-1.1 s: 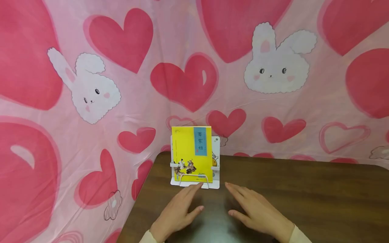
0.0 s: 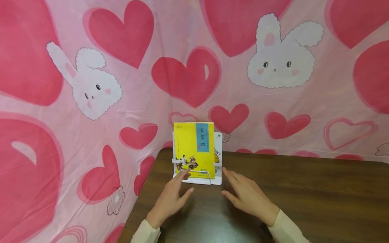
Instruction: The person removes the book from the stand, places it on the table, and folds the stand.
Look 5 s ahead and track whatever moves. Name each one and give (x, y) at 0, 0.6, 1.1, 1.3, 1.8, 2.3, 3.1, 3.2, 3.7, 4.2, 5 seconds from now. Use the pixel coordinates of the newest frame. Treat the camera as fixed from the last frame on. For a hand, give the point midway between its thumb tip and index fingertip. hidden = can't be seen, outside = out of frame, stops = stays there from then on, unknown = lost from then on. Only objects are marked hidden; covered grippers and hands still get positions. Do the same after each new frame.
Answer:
yellow book: (194, 150) (194, 150) (194, 150) (194, 150) (194, 150) (194, 150) (195, 149) (195, 149) (195, 149) (195, 146) (196, 137)
left hand: (191, 182) (187, 176) (180, 169) (178, 166) (177, 161) (177, 157) (176, 154) (176, 154) (176, 153) (177, 150) (177, 142)
right hand: (223, 183) (219, 176) (217, 169) (216, 166) (215, 158) (214, 156) (215, 153) (214, 153) (214, 154) (215, 151) (217, 144)

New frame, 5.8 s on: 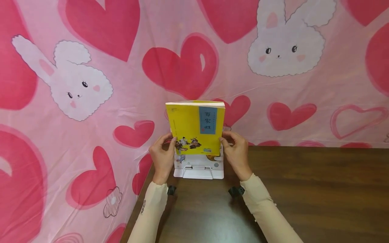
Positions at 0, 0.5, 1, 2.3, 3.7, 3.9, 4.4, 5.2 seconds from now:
yellow book: (196, 130) (202, 133) (218, 137) (249, 153) (265, 170) (265, 171) (265, 175) (265, 179)
left hand: (174, 136) (181, 139) (194, 145) (226, 157) (240, 173) (242, 174) (242, 179) (242, 182)
right hand: (221, 136) (229, 139) (245, 144) (276, 157) (292, 173) (291, 175) (291, 178) (289, 182)

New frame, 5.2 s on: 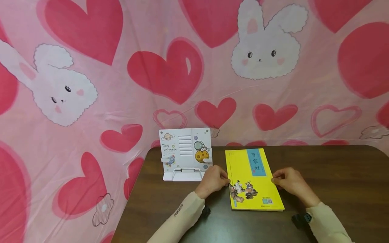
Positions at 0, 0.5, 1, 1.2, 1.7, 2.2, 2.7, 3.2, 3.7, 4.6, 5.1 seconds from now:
left hand: (230, 183) (230, 181) (231, 180) (231, 180) (228, 176) (220, 170) (200, 166) (181, 157) (170, 154) (163, 155) (163, 157)
right hand: (274, 181) (275, 181) (277, 178) (276, 177) (269, 177) (251, 175) (237, 170) (227, 162) (219, 156) (212, 153) (212, 153)

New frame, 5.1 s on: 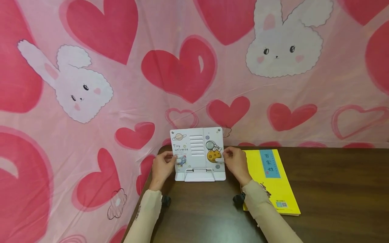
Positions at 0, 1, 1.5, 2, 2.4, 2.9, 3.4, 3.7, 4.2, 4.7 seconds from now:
white folding book stand: (198, 154) (197, 161) (200, 164) (209, 165) (209, 164) (209, 163) (209, 163) (215, 164) stops
left hand: (174, 155) (180, 173) (195, 177) (212, 175) (209, 179) (199, 175) (200, 176) (202, 176) (203, 178) (205, 181)
right hand: (224, 153) (219, 152) (212, 156) (210, 158) (210, 166) (207, 179) (210, 179) (217, 176) stops

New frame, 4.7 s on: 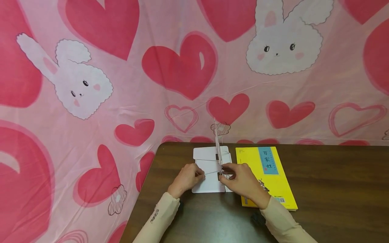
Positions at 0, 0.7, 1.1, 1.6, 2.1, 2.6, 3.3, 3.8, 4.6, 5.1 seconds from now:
white folding book stand: (216, 161) (211, 159) (206, 159) (203, 162) (201, 166) (203, 168) stops
left hand: (204, 178) (200, 156) (192, 152) (184, 157) (178, 166) (177, 175) stops
right hand: (219, 174) (213, 175) (206, 179) (206, 185) (210, 186) (218, 184) (227, 178) (225, 178) (220, 181) (211, 187)

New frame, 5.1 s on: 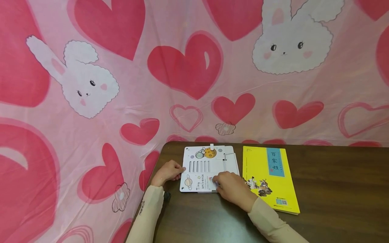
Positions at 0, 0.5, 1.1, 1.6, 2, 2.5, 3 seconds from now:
right hand: (215, 187) (213, 192) (214, 191) (213, 153) (214, 142) (213, 145) (212, 145)

